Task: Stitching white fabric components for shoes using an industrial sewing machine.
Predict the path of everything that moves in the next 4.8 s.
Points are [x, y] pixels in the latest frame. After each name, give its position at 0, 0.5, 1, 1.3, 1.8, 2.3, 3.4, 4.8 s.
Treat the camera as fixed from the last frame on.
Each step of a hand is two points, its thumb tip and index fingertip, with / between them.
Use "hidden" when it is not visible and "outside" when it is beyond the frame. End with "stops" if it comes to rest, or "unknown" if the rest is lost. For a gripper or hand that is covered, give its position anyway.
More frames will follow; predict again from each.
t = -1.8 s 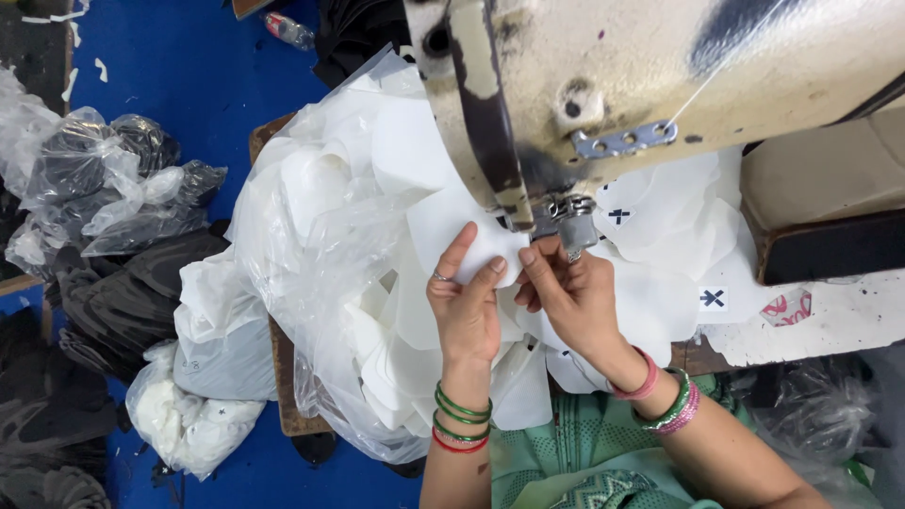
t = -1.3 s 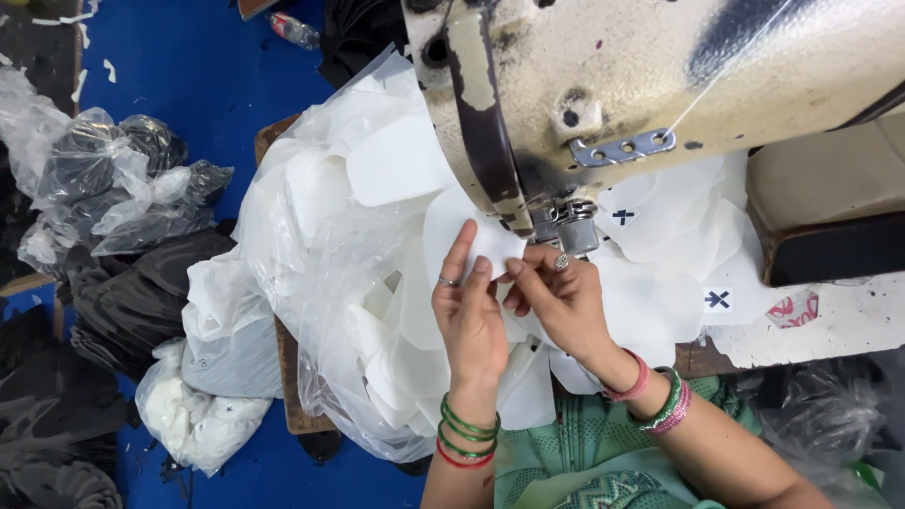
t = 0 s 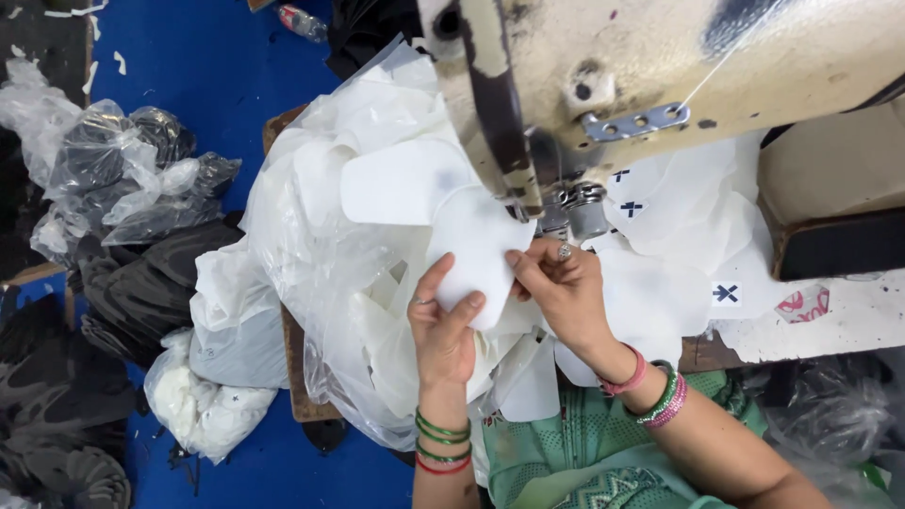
white fabric shoe piece: [478, 254] [493, 250] [509, 241] stops
white fabric shoe piece: hidden [577, 295] [561, 295] [519, 309] [551, 357] [617, 387] [634, 341] [555, 338]
left hand: [480, 299]/[451, 259] [525, 294]/[489, 254] [536, 299]/[522, 284] [501, 321]/[484, 318] [522, 334]/[509, 304] [601, 390]/[598, 371] [623, 333]/[590, 295] [549, 326]/[533, 297]
right hand: [515, 257]/[516, 273] [798, 253]/[777, 212] outside/[904, 281] [639, 309]/[634, 284] [644, 253]/[631, 223] [648, 277]/[637, 260] [683, 310]/[639, 287] [637, 357]/[631, 327]

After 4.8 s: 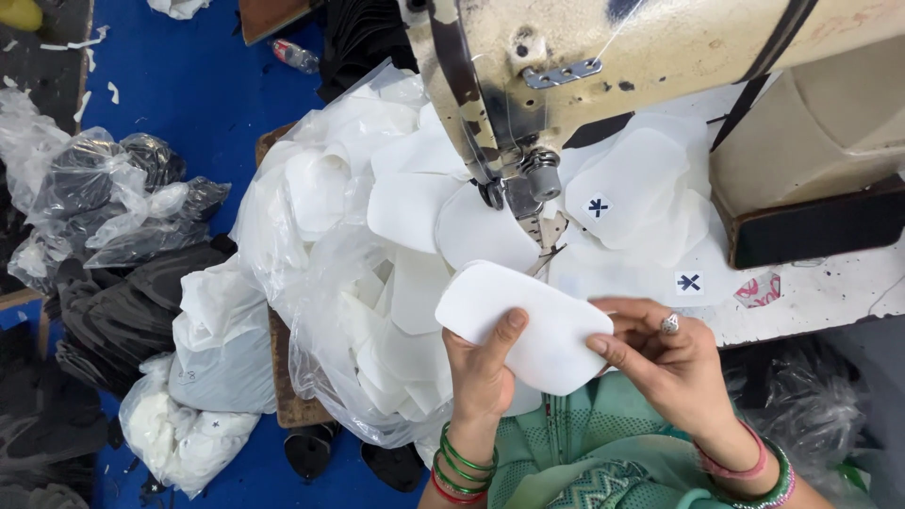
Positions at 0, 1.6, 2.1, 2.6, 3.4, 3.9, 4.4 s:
white fabric shoe piece: [526, 325] [456, 235] [457, 207] [455, 209] [435, 218] [440, 235] [442, 233]
left hand: [520, 313]/[506, 288] [515, 299]/[487, 254] [488, 239]/[473, 220] [477, 234]/[465, 219] [477, 257]/[464, 222] [455, 262]/[440, 236] [485, 265]/[457, 224]
right hand: [601, 342]/[595, 315] [516, 244]/[508, 231] unknown

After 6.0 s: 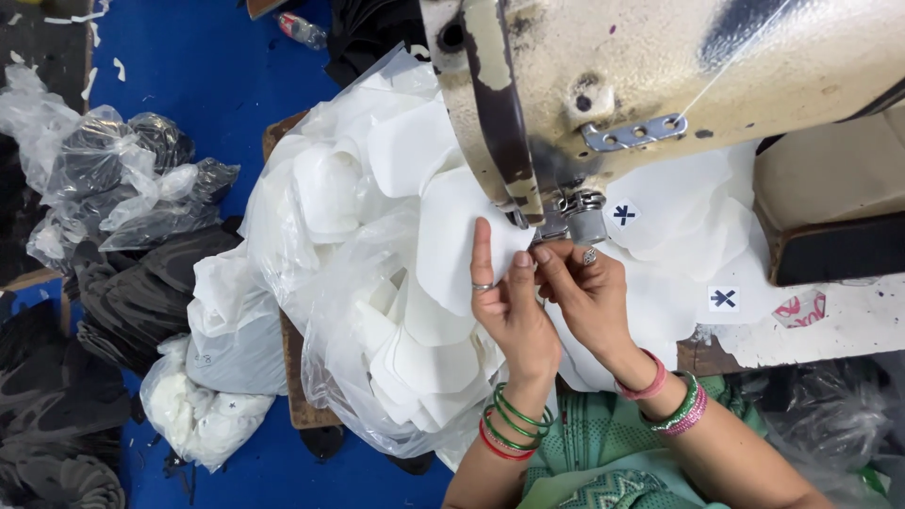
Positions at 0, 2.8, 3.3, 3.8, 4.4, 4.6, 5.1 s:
white fabric shoe piece: [464, 240] [483, 243] stops
white fabric shoe piece with star logo: [653, 304] [626, 303] [629, 320] [644, 333] [665, 385] [726, 337] [643, 316]
left hand: [521, 258]/[487, 223] [579, 327]/[575, 311] [578, 344]/[575, 323] [596, 356]/[595, 336] [561, 391]/[558, 361] [447, 358]/[445, 339] [436, 339]/[432, 324]

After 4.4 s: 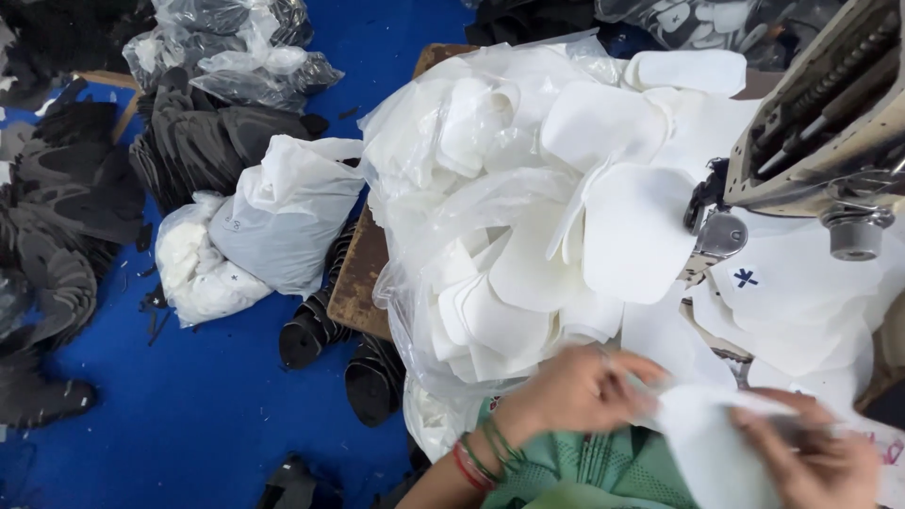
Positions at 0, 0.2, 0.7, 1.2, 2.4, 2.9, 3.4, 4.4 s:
white fabric shoe piece with star logo: [721, 445] [783, 435] [728, 375] [870, 455] [727, 405] [704, 395] [861, 356] [672, 333]
off-white foam padding piece: [506, 322] [506, 322] [518, 333] [531, 302] hidden hidden hidden hidden
left hand: [641, 399]/[649, 371] [524, 322]/[533, 304] [520, 301]/[523, 286] [502, 269]/[503, 260] [759, 357]/[754, 323] [733, 374]/[737, 344] [695, 459]/[726, 316] [682, 346]/[674, 330]
right hand: [746, 419]/[758, 399] [812, 401]/[835, 397] [780, 361]/[798, 335] outside/[845, 384] [747, 383]/[743, 345] [730, 392]/[731, 357] [902, 377]/outside [729, 381]/[736, 353]

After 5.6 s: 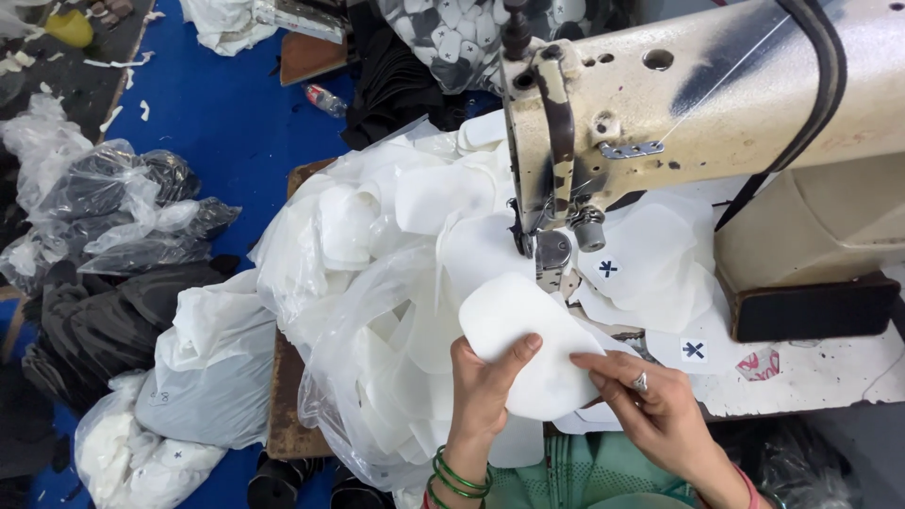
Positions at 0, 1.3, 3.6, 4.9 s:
white fabric shoe piece with star logo: [534, 346] [522, 321] [486, 262] [471, 270]
left hand: [536, 339]/[529, 321] [510, 295]/[499, 279] [508, 283]/[490, 252] [514, 294]/[490, 253]
right hand: [597, 384]/[578, 358] [581, 341]/[566, 314] [746, 293]/[757, 272] [519, 297]/[515, 295]

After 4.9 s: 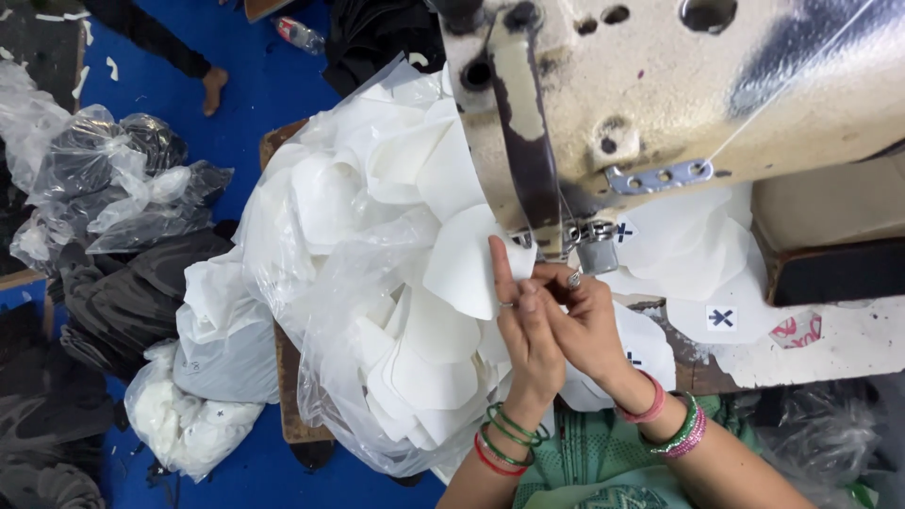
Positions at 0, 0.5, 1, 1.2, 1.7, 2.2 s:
white fabric shoe piece with star logo: [474, 262] [489, 274] [475, 257] [472, 259] [478, 253] [463, 258]
left hand: [525, 294]/[494, 242] [510, 304]/[489, 259] [515, 282]/[484, 240] [507, 279]/[476, 241] [517, 282]/[491, 242] [482, 297]/[453, 267]

